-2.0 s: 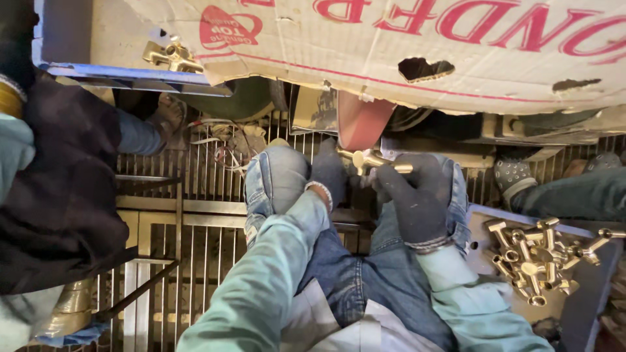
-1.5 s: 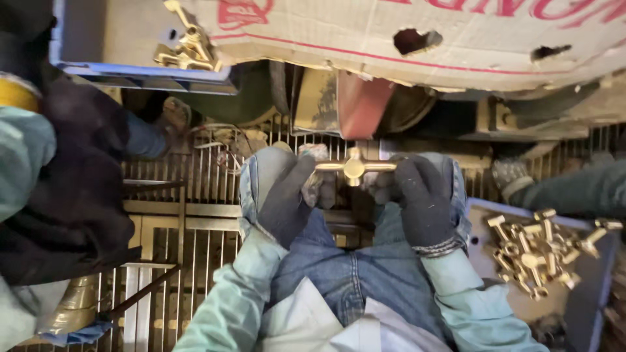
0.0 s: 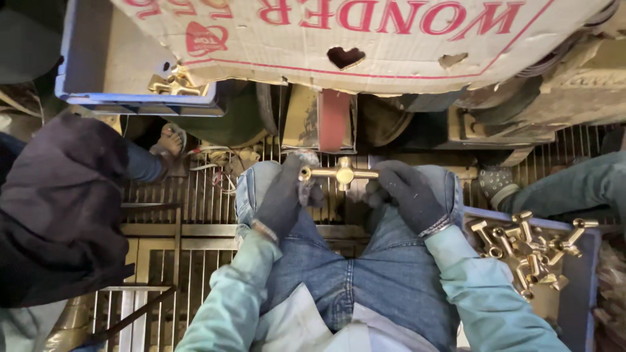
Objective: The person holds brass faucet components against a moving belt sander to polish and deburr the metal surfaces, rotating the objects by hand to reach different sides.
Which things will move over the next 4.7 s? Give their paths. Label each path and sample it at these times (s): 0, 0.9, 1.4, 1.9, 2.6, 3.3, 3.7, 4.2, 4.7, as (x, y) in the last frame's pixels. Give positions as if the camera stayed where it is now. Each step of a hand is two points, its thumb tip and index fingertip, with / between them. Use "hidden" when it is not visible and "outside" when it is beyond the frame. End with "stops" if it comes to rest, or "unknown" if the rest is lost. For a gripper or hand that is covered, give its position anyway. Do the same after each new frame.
brass cross-shaped faucet body: (344, 174) (342, 156) (344, 156) (347, 156) (361, 190) (346, 159) stops
left hand: (304, 171)/(312, 167) (311, 151)/(317, 148) (304, 144)/(314, 153) (305, 140)/(313, 147) (340, 215)/(312, 178) (307, 147)/(314, 146) (304, 141)/(312, 146) stops
right hand: (382, 172)/(371, 169) (373, 158)/(371, 155) (377, 153)/(370, 156) (382, 149)/(372, 156) (393, 187)/(379, 164) (381, 155)/(372, 163) (380, 154)/(368, 157) (382, 155)/(371, 157) (382, 156)/(372, 162)

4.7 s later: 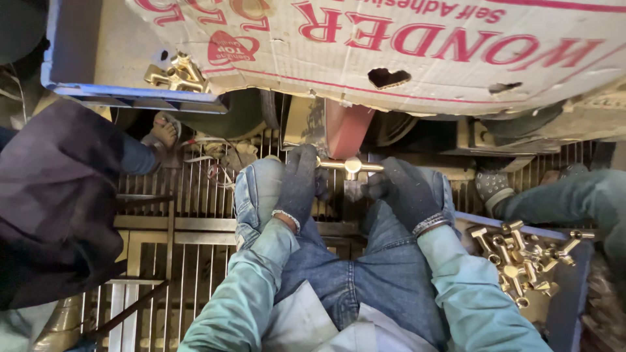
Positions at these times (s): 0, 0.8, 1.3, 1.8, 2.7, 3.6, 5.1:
brass cross-shaped faucet body: (352, 166) (376, 221) (331, 174) (324, 159) (376, 223) (379, 228) (350, 166)
left hand: (311, 147)/(318, 155) (347, 250)/(327, 214) (296, 171)/(296, 169) (291, 143)/(298, 148) (335, 223)/(336, 200) (344, 227)/(342, 204) (312, 142)/(319, 154)
right hand: (391, 164)/(380, 169) (400, 224)/(398, 200) (372, 162)/(357, 167) (359, 180)/(350, 173) (357, 255)/(366, 219) (407, 236)/(393, 213) (378, 179)/(381, 165)

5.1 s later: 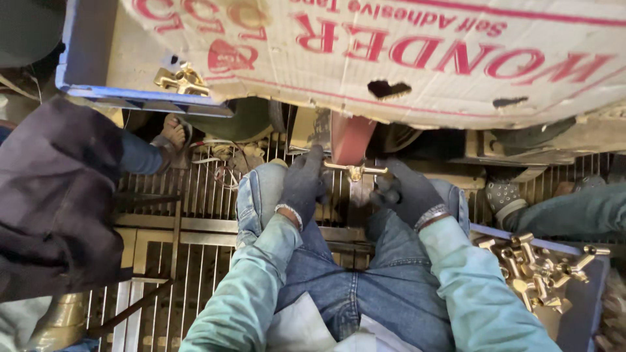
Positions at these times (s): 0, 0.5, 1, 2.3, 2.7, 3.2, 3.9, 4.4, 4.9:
brass cross-shaped faucet body: (354, 171) (383, 214) (336, 166) (337, 207) (369, 213) (353, 171) (357, 171) (383, 240) (360, 191)
left hand: (316, 147)/(323, 159) (365, 253)/(337, 210) (304, 170)/(303, 163) (309, 199)/(314, 197) (348, 239)/(338, 201) (346, 181)/(348, 184) (347, 173)/(348, 181) (338, 212)/(341, 203) (324, 179)/(332, 189)
right hand: (382, 185)/(385, 171) (409, 208)/(405, 179) (370, 165)/(360, 169) (359, 250)/(371, 201) (372, 247)/(388, 205) (359, 183)/(363, 158) (362, 166)/(357, 172) (399, 239)/(382, 223) (391, 196)/(385, 186)

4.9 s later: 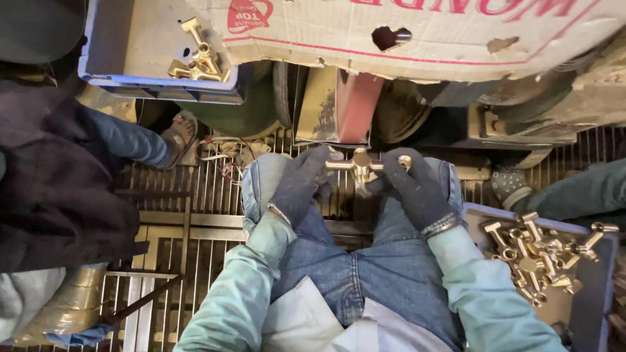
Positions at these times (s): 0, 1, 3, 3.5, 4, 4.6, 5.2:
brass cross-shaped faucet body: (361, 167) (347, 152) hidden (170, 54) stops
brass cross-shaped faucet body: hidden hidden (530, 267) (529, 231) (464, 197) (365, 181) (356, 150)
left hand: (325, 150)/(333, 163) (312, 131)/(321, 144) unknown
right hand: (391, 168)/(385, 160) (377, 163)/(373, 162) (514, 269)/(550, 261) (521, 231)/(532, 220) (461, 215)/(457, 190) (412, 174)/(390, 164) (396, 149)/(383, 149)

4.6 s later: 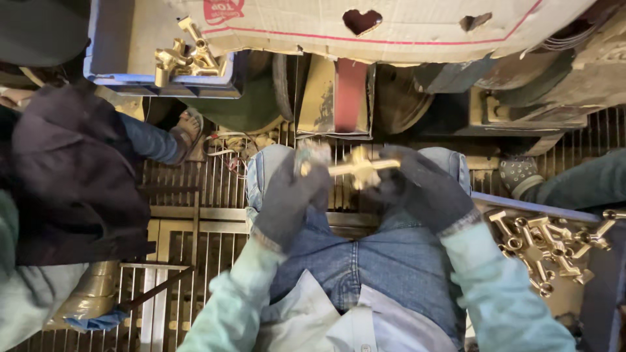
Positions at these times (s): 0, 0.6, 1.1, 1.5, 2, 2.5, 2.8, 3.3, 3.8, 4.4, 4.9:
brass cross-shaped faucet body: (360, 167) (354, 138) (361, 140) (364, 137) (335, 135) (333, 140) (328, 140) (345, 154) (348, 138) (348, 132) (363, 133)
left hand: (320, 169)/(323, 164) (305, 123)/(322, 138) (353, 149)/(345, 136) (357, 134)/(361, 140) (296, 139)/(302, 135) (314, 141)/(308, 138) (339, 134)/(312, 129) (301, 143)/(310, 144) (321, 125)/(333, 121) (313, 110)/(327, 123) (326, 123)/(319, 114)
right hand: (408, 160)/(387, 151) (394, 136)/(382, 136) (371, 139)/(384, 134) (387, 134)/(391, 139) (379, 129)/(369, 131) (336, 155)/(343, 152) (331, 153)/(329, 151) (391, 157)/(376, 160) (383, 141)/(379, 148) (377, 161)/(378, 148) (391, 138)/(385, 136)

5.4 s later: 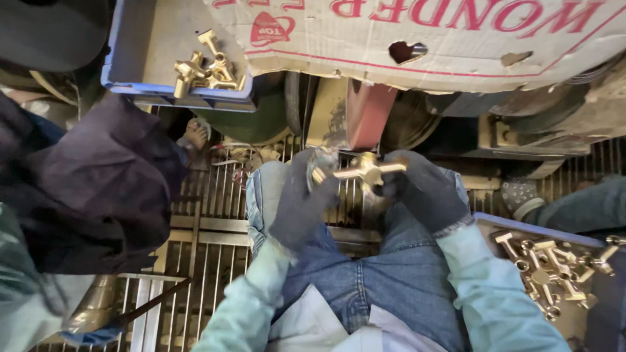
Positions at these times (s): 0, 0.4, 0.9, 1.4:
brass cross-shaped faucet body: (369, 171) (345, 159) (343, 152) (344, 152)
left hand: (336, 185)/(326, 159) (316, 152)/(317, 151) (313, 135)/(318, 146) (305, 137)/(313, 145)
right hand: (403, 177)/(392, 161) (379, 166)/(369, 165) (370, 158)/(361, 157) (383, 148)/(372, 155)

